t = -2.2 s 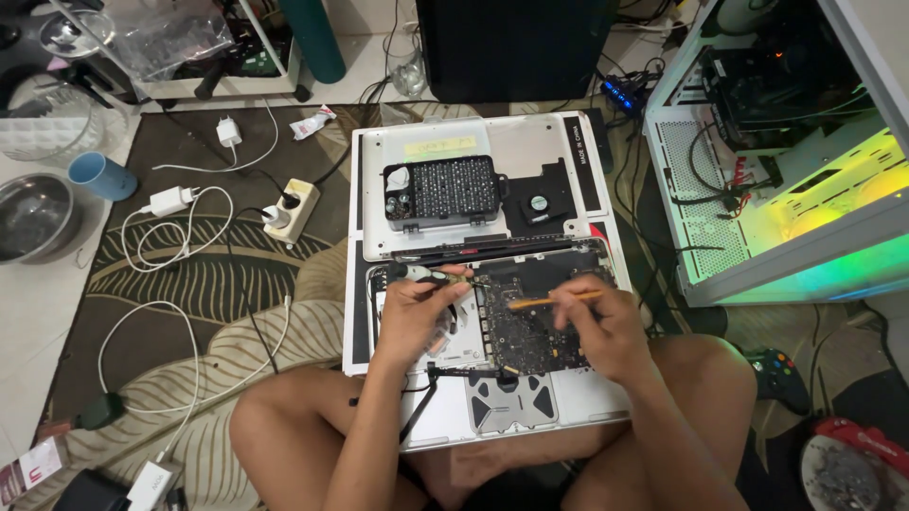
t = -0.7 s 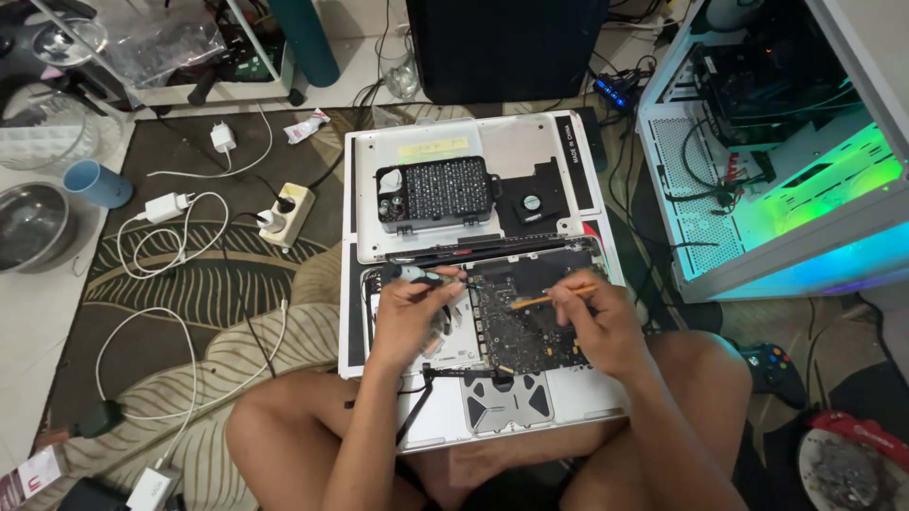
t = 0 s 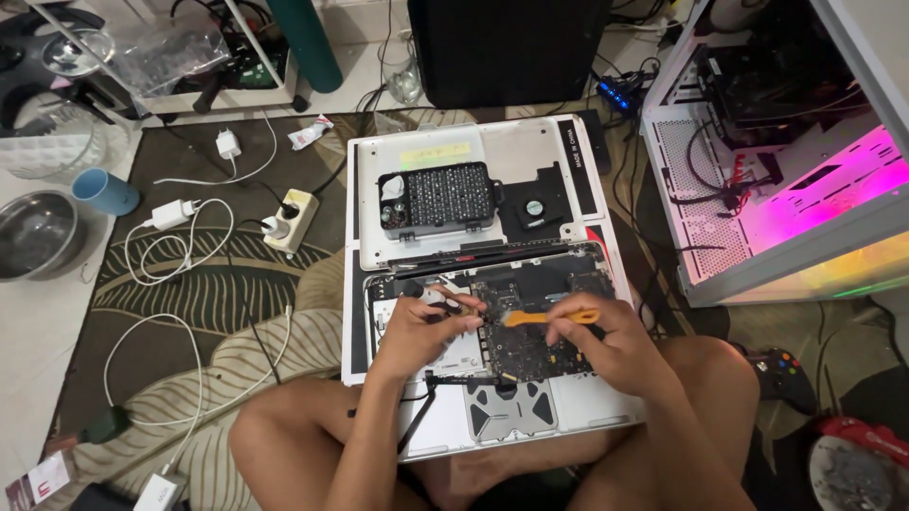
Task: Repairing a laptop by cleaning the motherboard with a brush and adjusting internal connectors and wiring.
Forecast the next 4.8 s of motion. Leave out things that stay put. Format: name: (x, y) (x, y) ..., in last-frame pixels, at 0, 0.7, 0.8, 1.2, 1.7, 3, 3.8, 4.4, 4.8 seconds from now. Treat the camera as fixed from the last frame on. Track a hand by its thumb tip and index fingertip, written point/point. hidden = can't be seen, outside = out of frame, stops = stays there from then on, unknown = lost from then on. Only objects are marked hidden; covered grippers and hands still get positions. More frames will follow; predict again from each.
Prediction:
small orange brush: (550, 318) (543, 312) (543, 321) (543, 315) (544, 309) (560, 301) (555, 313) (554, 317) (555, 306)
left hand: (483, 327)/(467, 326) (478, 322)/(465, 323) (478, 319)/(462, 325) (477, 320)/(455, 332) (478, 318)/(452, 332) (478, 319)/(449, 335) (478, 317)/(460, 325) (479, 318)/(457, 330) (478, 319)/(451, 333)

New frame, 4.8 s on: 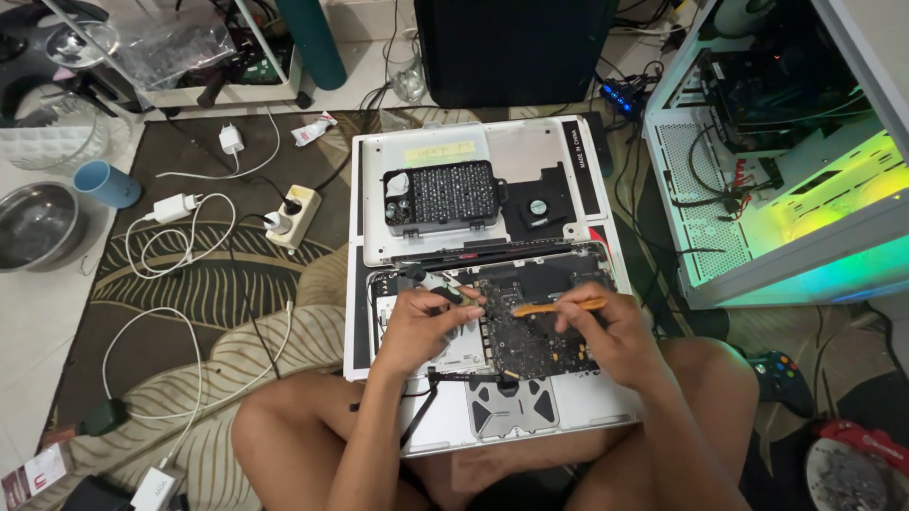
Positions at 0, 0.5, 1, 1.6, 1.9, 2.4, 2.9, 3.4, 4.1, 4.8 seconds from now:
small orange brush: (560, 307) (563, 311) (563, 318) (564, 306) (564, 300) (565, 297) (565, 303) (564, 310) (580, 315) (577, 296)
right hand: (566, 304)/(556, 316) (570, 305)/(561, 321) (568, 307)/(560, 323) (570, 299)/(560, 317) (569, 300)/(561, 317) (571, 300)/(563, 317) (571, 300)/(560, 312) (573, 298)/(561, 313) (581, 296)/(574, 316) (582, 293)/(574, 311)

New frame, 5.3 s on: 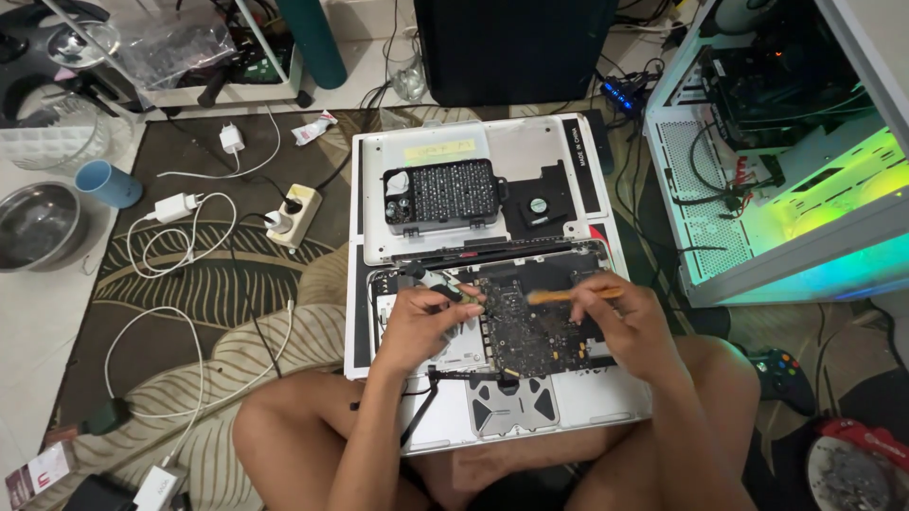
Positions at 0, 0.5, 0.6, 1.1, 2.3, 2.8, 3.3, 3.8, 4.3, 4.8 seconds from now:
small orange brush: (575, 295) (578, 294) (576, 308) (588, 310) (622, 304) (637, 288) (636, 266) (609, 280) (604, 292) (589, 296)
right hand: (582, 291)/(570, 304) (583, 292)/(573, 308) (581, 294)/(574, 314) (595, 292)/(591, 314) (631, 277)/(626, 300) (656, 267)/(647, 280) (649, 259)/(637, 268) (615, 277)/(604, 287) (610, 285)/(602, 300) (592, 288)/(584, 303)

